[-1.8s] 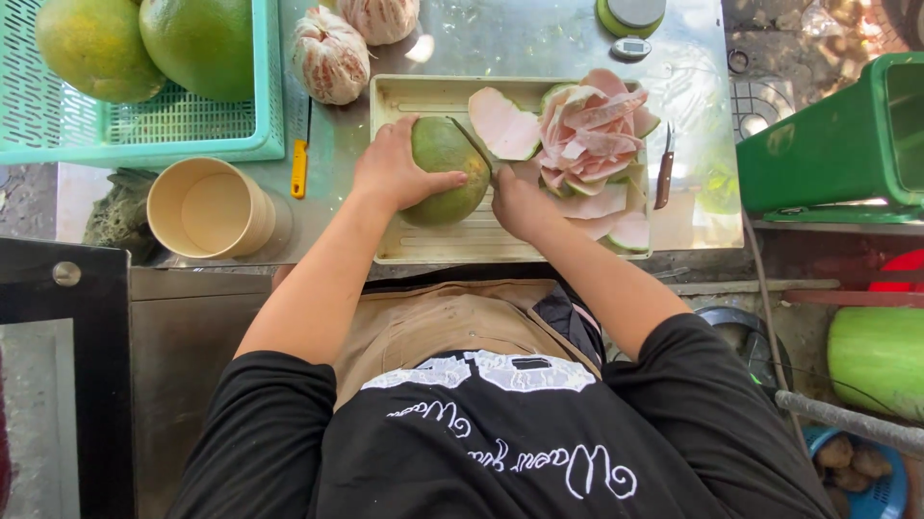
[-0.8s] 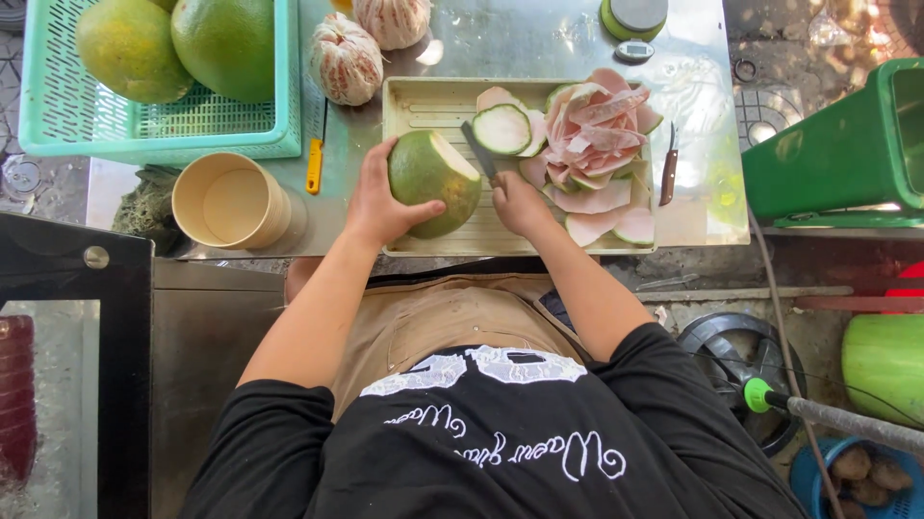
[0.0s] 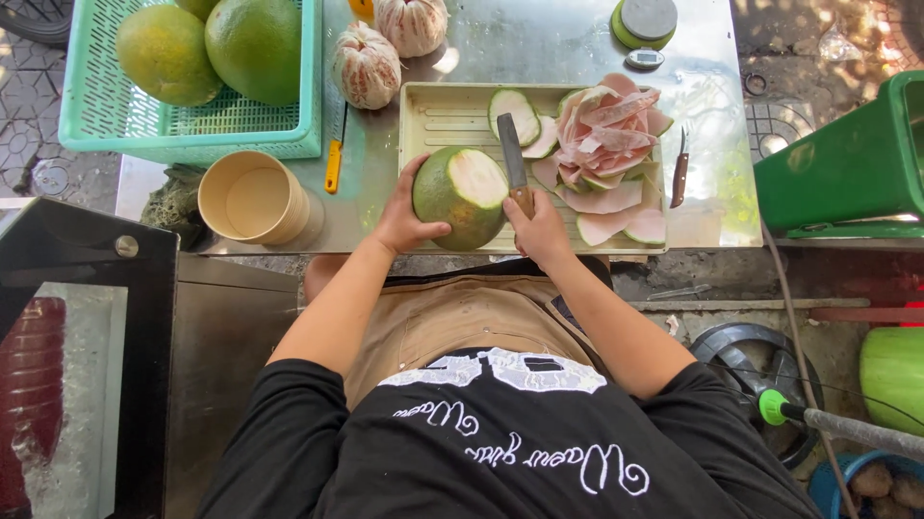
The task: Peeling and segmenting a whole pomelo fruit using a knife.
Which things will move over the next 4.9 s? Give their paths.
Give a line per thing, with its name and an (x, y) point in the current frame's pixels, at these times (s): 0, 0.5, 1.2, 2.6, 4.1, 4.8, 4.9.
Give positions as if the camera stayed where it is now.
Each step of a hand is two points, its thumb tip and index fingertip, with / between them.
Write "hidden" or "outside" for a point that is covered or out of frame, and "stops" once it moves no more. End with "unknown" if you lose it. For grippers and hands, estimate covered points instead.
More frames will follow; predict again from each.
pomelo with thick green rind and pale pith: (459, 198) (448, 201) (455, 188) (458, 194) (451, 173) (456, 175) (456, 182)
large kitchen knife with dark blade: (514, 161) (503, 96) (478, 196) (490, 184) (509, 166) (475, 165) (479, 172)
left hand: (448, 227)/(421, 154) (463, 212)/(424, 144) (481, 236)/(415, 149) (477, 230)/(418, 151) (426, 209)/(462, 119) (470, 223)/(419, 133) (471, 225)/(423, 136)
right hand: (509, 203)/(513, 206) (501, 130)/(506, 131) (505, 229)/(511, 223) (507, 191)/(507, 221) (526, 187)/(518, 212) (492, 186)/(511, 187) (498, 188)/(514, 192)

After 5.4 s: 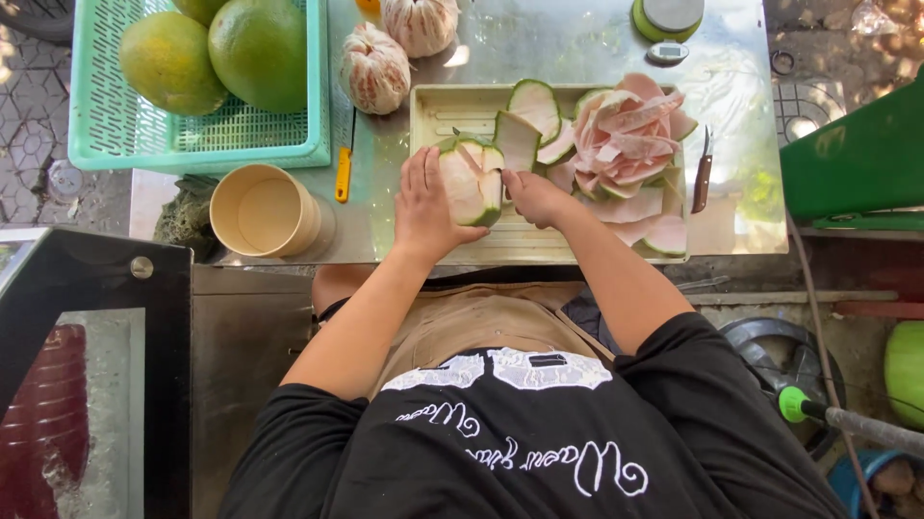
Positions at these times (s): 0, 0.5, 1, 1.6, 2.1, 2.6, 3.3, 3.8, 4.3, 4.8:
large kitchen knife with dark blade: (487, 163) (498, 197) (497, 201) (471, 186) (486, 185) (497, 218) (465, 171) (468, 163) (494, 177) (500, 212)
left hand: (484, 234)/(434, 150) (480, 231)/(430, 148) (450, 234)/(430, 130) (484, 232)/(418, 148) (480, 240)/(423, 161) (469, 238)/(403, 160) (485, 216)/(420, 149) (485, 217)/(419, 153) (482, 221)/(419, 157) (480, 217)/(412, 157)
right hand: (508, 172)/(512, 201) (509, 188)/(505, 225) (507, 196)/(501, 227) (493, 215)/(507, 209) (500, 186)/(508, 197) (502, 212)/(499, 238) (490, 200)/(508, 196) (492, 183)/(507, 187) (508, 188)/(512, 208) (508, 203)/(508, 233)

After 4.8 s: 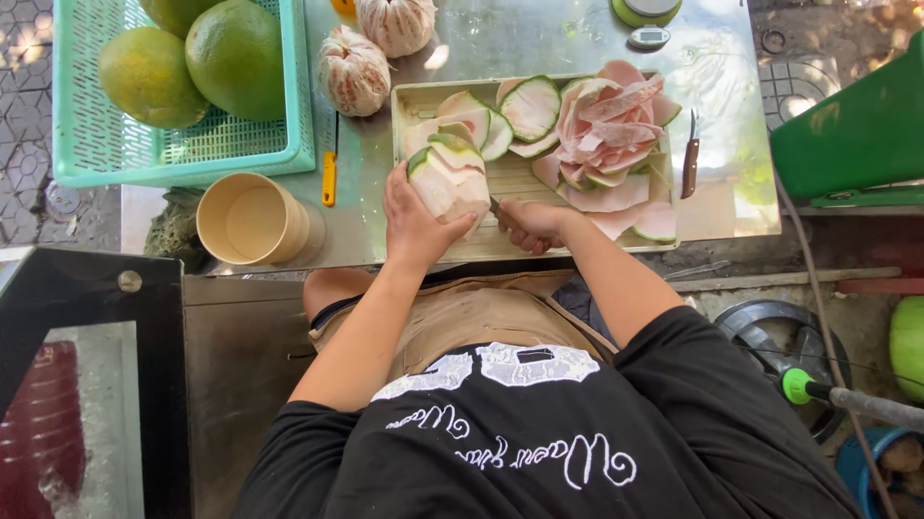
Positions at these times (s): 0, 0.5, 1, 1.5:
large kitchen knife with dark blade: (494, 208) (499, 193) (513, 113) (580, 103)
bunch of green pomelo rind slices: (485, 123) (485, 123) (492, 127) (555, 95)
left hand: (472, 213)/(401, 158) (463, 222)/(389, 165) (454, 126)/(441, 101) (519, 102)/(513, 46)
right hand: (501, 198)/(503, 228) (516, 199)/(515, 226) (492, 158)/(513, 151) (529, 150)/(558, 124)

